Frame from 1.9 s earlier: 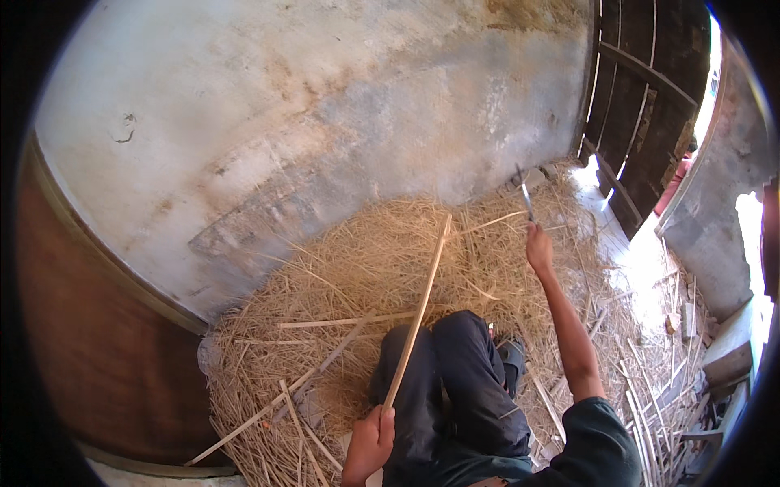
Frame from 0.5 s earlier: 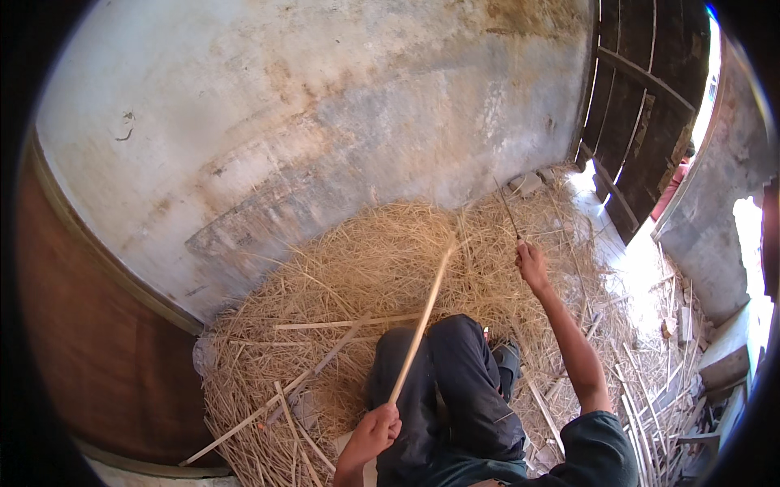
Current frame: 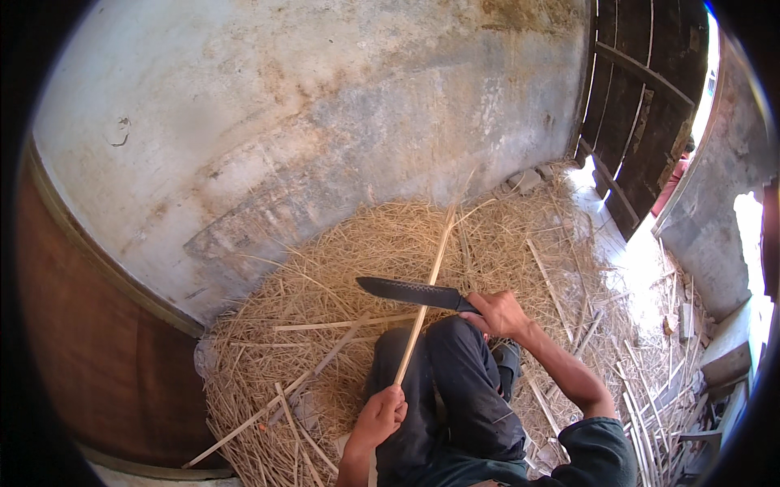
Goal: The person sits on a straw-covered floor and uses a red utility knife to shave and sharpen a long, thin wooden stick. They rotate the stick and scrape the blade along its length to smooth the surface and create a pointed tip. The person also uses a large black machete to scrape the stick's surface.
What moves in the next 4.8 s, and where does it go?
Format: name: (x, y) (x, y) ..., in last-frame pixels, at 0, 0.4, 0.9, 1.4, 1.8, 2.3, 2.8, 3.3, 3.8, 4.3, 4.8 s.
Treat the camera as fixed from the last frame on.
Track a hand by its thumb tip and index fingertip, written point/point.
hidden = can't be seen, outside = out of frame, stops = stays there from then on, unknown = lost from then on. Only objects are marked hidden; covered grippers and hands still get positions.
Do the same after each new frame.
long wooden stick: (424, 307) (417, 309) (442, 312) (445, 316) (440, 317) (440, 317) (442, 315) (438, 317) (434, 320) (435, 326) (435, 328)
large black machete: (420, 295) (440, 246) (523, 205) (503, 208) (494, 206) (490, 208) (489, 205) (483, 209) (474, 222) (469, 214) (466, 219)
left hand: (396, 386)/(394, 407) (392, 399)/(390, 412) (396, 403)/(396, 421) (405, 405)/(394, 411) (395, 405)/(385, 409) (402, 396)/(387, 390) (402, 391)/(392, 390) (402, 391)/(391, 390) (403, 392)/(390, 392) (399, 396)/(394, 397) (394, 397)/(400, 403)
right hand: (463, 316)/(473, 303) (471, 273)/(483, 273) (526, 231)/(512, 238) (495, 239)/(487, 237) (479, 254)/(483, 247) (476, 265)/(482, 261) (478, 272)/(484, 262) (475, 269)/(479, 265) (474, 270)/(476, 268) (475, 272)/(480, 277) (474, 279)/(474, 280)

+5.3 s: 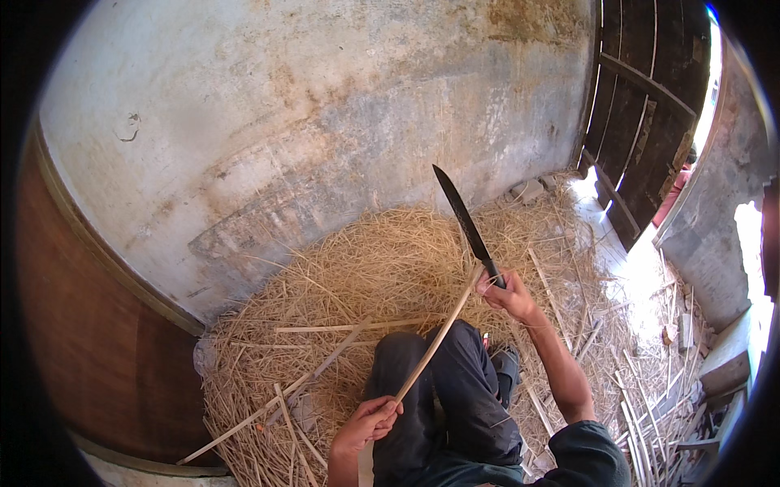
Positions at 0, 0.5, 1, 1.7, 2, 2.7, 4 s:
long wooden stick: (441, 336) (444, 338) (446, 340) (443, 335) (443, 331) (406, 340) (410, 322)
large black machete: (469, 226) (469, 226) (472, 222) (469, 209) (479, 198) (510, 182) (420, 261)
left hand: (393, 402)/(401, 411) (388, 407)/(398, 419) (390, 410)/(400, 422) (395, 408)/(407, 424) (394, 406)/(399, 427) (374, 395)/(392, 421) (395, 388)/(393, 401)
right hand: (480, 290)/(480, 288) (484, 292)/(485, 291) (488, 292)/(490, 290) (482, 282)/(482, 279) (486, 276)/(487, 272) (511, 237)/(508, 240) (454, 300)/(470, 295)

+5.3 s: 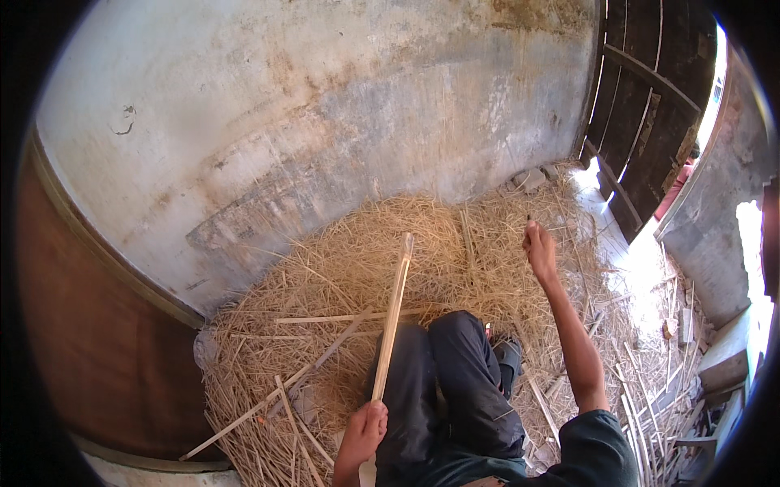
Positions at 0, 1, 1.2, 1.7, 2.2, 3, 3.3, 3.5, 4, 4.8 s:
long wooden stick: (391, 325) (412, 343) (404, 338) (420, 311) (393, 320) (422, 316) (406, 317) (415, 309) (434, 316) (442, 328)
large black machete: (526, 212) (522, 185) (503, 212) (420, 272) (515, 187) (462, 215) (488, 197) (418, 285) (448, 247) (496, 182)
left hand: (378, 404)/(386, 419) (390, 425)/(393, 442) (383, 394)/(395, 417) (402, 381)/(402, 397) (384, 395)/(385, 406) (406, 398)/(399, 402) (390, 395)/(394, 412) (397, 388)/(403, 405) (402, 403)/(396, 412) (394, 391)/(413, 421)
right hand: (531, 221)/(525, 237) (533, 214)/(533, 228) (513, 247)/(512, 259) (460, 308)/(475, 298) (532, 221)/(528, 239) (487, 250)/(500, 250) (510, 243)/(510, 250) (465, 308)/(477, 302) (527, 216)/(529, 229) (481, 251)/(477, 237)

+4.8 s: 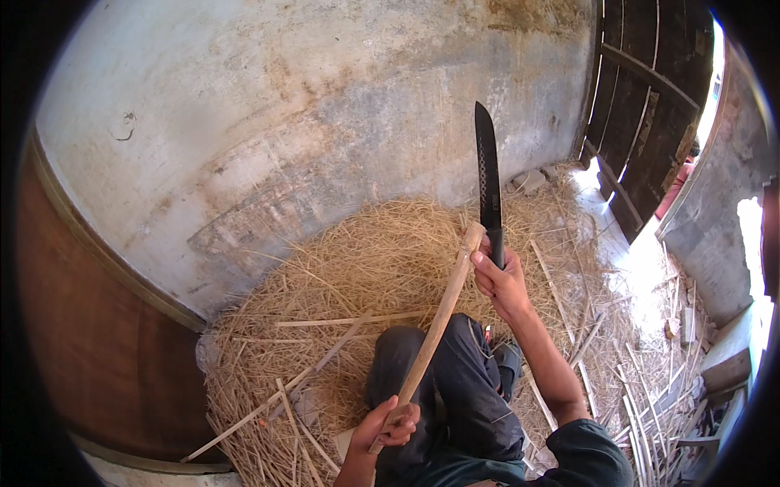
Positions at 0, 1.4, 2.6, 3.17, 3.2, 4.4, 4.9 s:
long wooden stick: (436, 331) (422, 308) (406, 316) (388, 328) (382, 331) (410, 300) (415, 335)
large black machete: (489, 185) (491, 198) (382, 298) (499, 196) (497, 192) (378, 315) (514, 175)
left hand: (390, 394)/(410, 424) (393, 386)/(388, 398) (389, 385)/(387, 396) (370, 402)/(370, 409) (365, 404)/(366, 412) (381, 381)/(386, 406) (378, 417)/(381, 441)
right hand: (474, 254)/(471, 240) (507, 237)/(515, 240) (437, 311)/(452, 300) (509, 226)/(514, 234) (516, 219)/(519, 229) (444, 318)/(456, 305) (522, 203)/(528, 212)

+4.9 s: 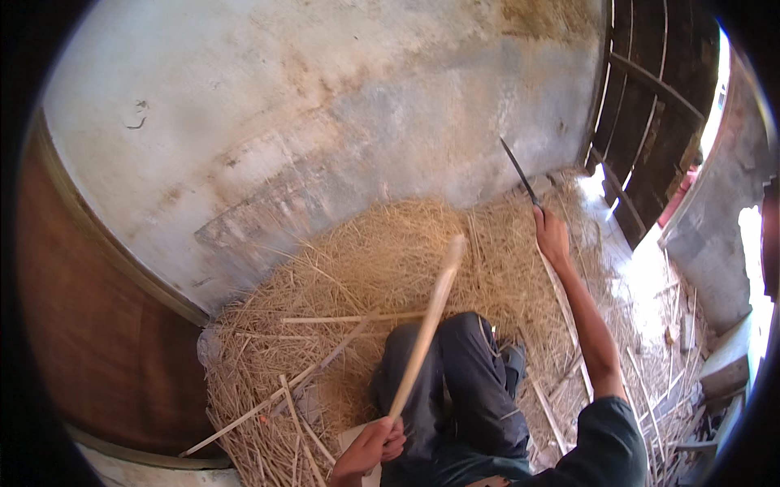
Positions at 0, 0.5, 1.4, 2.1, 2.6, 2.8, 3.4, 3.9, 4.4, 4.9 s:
long wooden stick: (427, 332) (387, 329) (396, 301) (408, 292) (409, 293) (403, 289) (386, 299) (382, 295) (428, 287) (431, 333)
large black machete: (524, 178) (486, 259) (502, 286) stops
red utility knife: (494, 331) (494, 331) (494, 331) (492, 337) (500, 307) (508, 299) (503, 332) (519, 300) (485, 316) (504, 315)
left hand: (389, 414)/(391, 438) (370, 380)/(381, 408) (381, 356)/(401, 386) (384, 358)/(405, 389) (383, 364)/(405, 394) (382, 364)/(405, 395) (369, 374)/(394, 403) (376, 372)/(408, 393) (458, 362)/(464, 353) (394, 356)/(361, 324)
right hand: (529, 206)/(535, 215) (500, 279)/(503, 290) (479, 345)/(483, 339) (477, 353)/(482, 353) (489, 325)/(493, 324) (502, 307)/(507, 299) (495, 333)/(478, 339) (511, 288)/(502, 283) (439, 327)/(434, 309) (489, 329)/(478, 314)

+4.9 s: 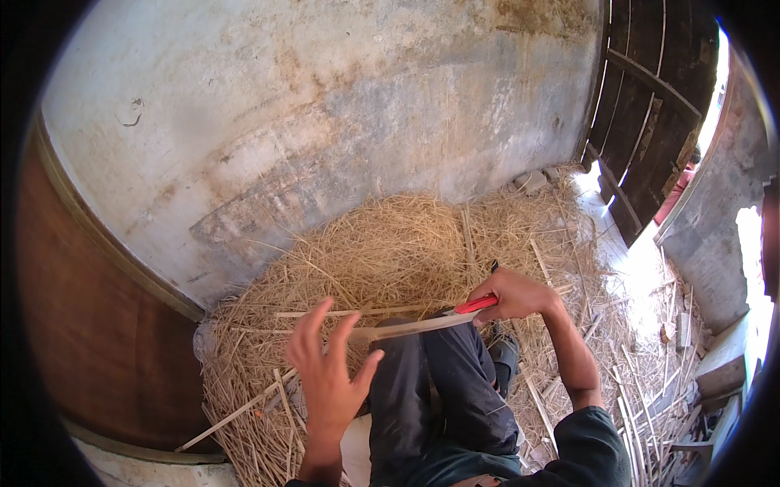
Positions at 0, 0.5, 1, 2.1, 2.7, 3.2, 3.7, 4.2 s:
long wooden stick: (420, 326) (432, 270) (450, 223) (456, 226) (471, 275) (455, 247) (461, 242) (469, 224)
red utility knife: (477, 304) (501, 261) (446, 334) (438, 344) (519, 243) (471, 298) (475, 296) (449, 341)
left hand: (381, 348)/(348, 315) (400, 343)/(387, 342) (437, 348)/(416, 346) (432, 349)/(419, 351) (433, 379)/(420, 387) (424, 360)/(421, 366) (433, 353)/(433, 356) (446, 349)/(431, 346)
right hand: (479, 323)/(469, 308) (491, 280)/(493, 259) (445, 345)/(447, 323) (440, 356)/(442, 330) (512, 243)/(516, 235) (464, 306)/(452, 294) (446, 304)/(448, 295) (447, 353)/(450, 332)

